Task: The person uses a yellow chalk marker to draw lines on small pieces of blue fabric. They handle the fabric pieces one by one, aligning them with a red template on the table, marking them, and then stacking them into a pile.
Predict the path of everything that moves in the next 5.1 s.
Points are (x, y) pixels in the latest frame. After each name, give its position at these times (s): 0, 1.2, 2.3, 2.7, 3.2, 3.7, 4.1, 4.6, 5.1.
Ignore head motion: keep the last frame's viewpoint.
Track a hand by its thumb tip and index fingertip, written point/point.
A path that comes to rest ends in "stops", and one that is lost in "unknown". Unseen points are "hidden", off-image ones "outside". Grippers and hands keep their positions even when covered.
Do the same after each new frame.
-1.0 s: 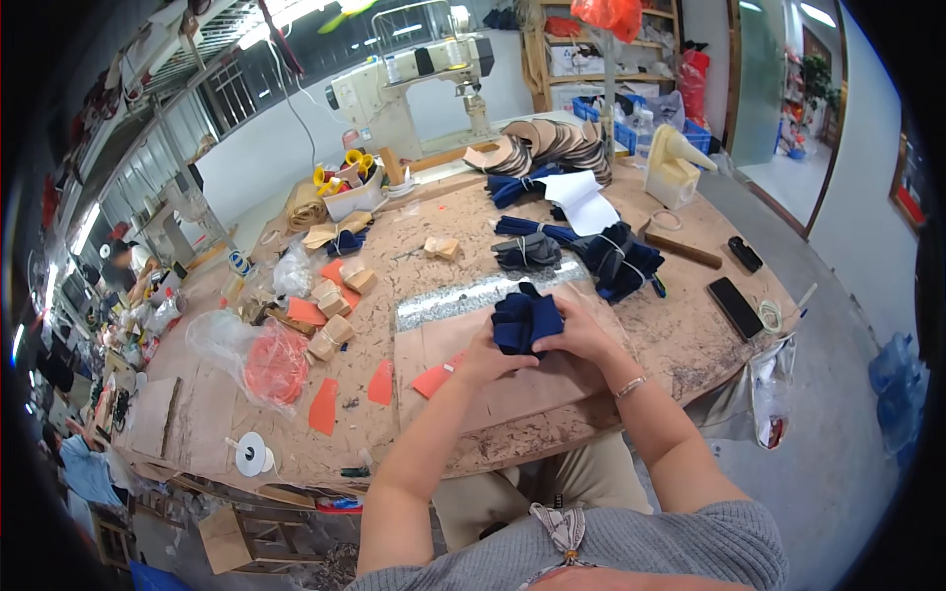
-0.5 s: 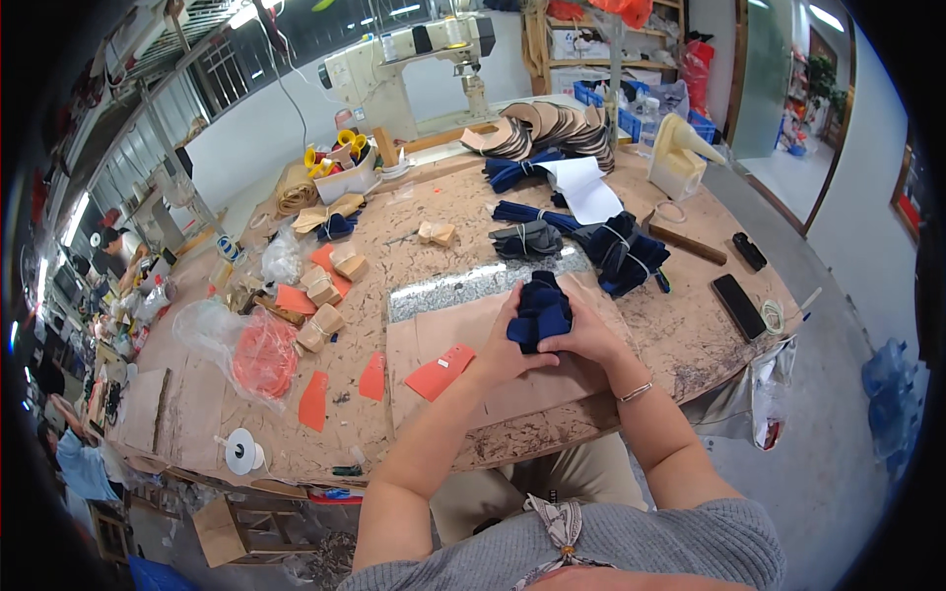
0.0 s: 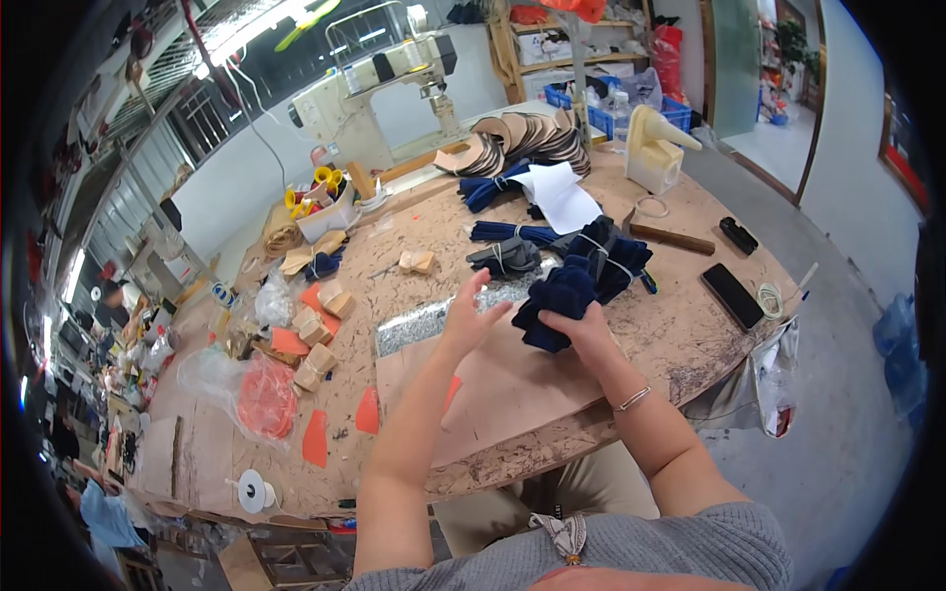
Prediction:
small bundle of navy fabric pieces: (554, 307) (512, 375) (505, 396) (502, 393) (496, 389) (494, 381) (496, 385) (498, 398) (493, 398)
small banded bundle of gray fabric pieces: (506, 259) (526, 317) (495, 360) (486, 363) (487, 358) (496, 354) (509, 351) (509, 367) (512, 371)
left hand: (507, 313)/(479, 264) (494, 367)/(502, 353) (472, 354)/(476, 348) (498, 299)/(491, 295) (493, 320)/(493, 317) (519, 321)/(518, 320) (508, 330)/(509, 323) (507, 337)/(511, 336) (506, 354)/(515, 346)
right hand: (538, 319)/(545, 291) (515, 329)/(525, 292) (504, 350)/(491, 333) (505, 356)/(487, 339) (514, 373)/(488, 339) (519, 374)/(510, 357) (528, 359)/(538, 339) (524, 365)/(525, 353) (526, 375)/(545, 360)

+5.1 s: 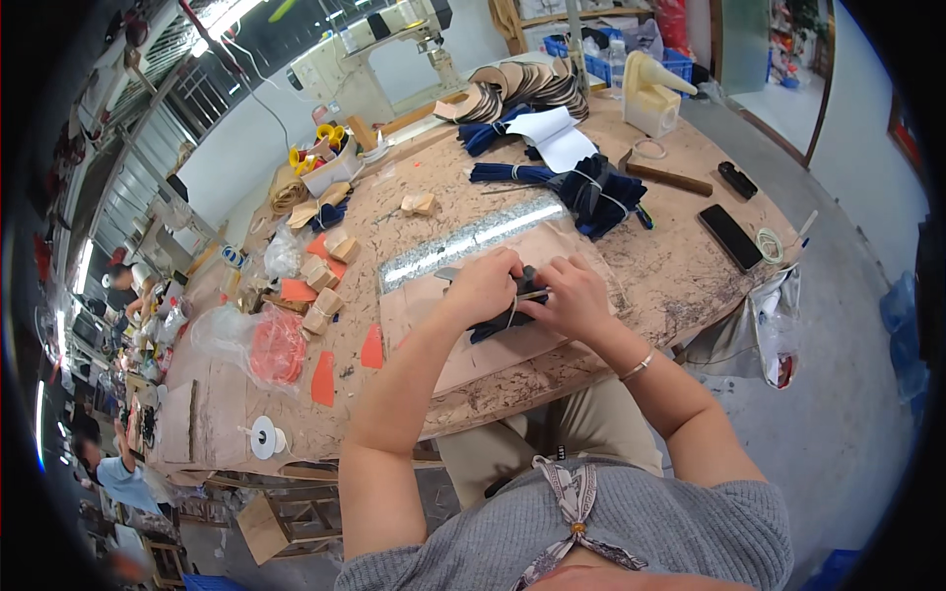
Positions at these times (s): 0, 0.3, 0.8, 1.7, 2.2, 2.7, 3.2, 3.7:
small bundle of navy fabric pieces: (492, 327) (522, 300) (523, 294) (515, 304) (526, 287) (446, 219) (484, 129) (457, 159)
small banded bundle of gray fabric pieces: (510, 300) (504, 297) (496, 298) (479, 291) (499, 292) (426, 201) (463, 130) (444, 152)
thin yellow-tipped marker: (535, 294) (576, 275) (531, 256) (517, 278) (500, 261) (485, 246) (506, 251) (515, 249)
left hand: (504, 282)/(513, 275) (514, 302)/(504, 252) (499, 331)/(470, 280) (498, 320)/(487, 273) (504, 336)/(489, 267) (414, 192)/(432, 197) (588, 181)/(559, 147) (420, 144)/(433, 146)
right hand: (523, 303)/(542, 289) (564, 280)/(566, 279) (520, 262)/(519, 271) (500, 294)/(511, 301) (521, 224)/(522, 229) (489, 242)/(486, 237) (504, 274)/(499, 265) (506, 279)/(501, 268)

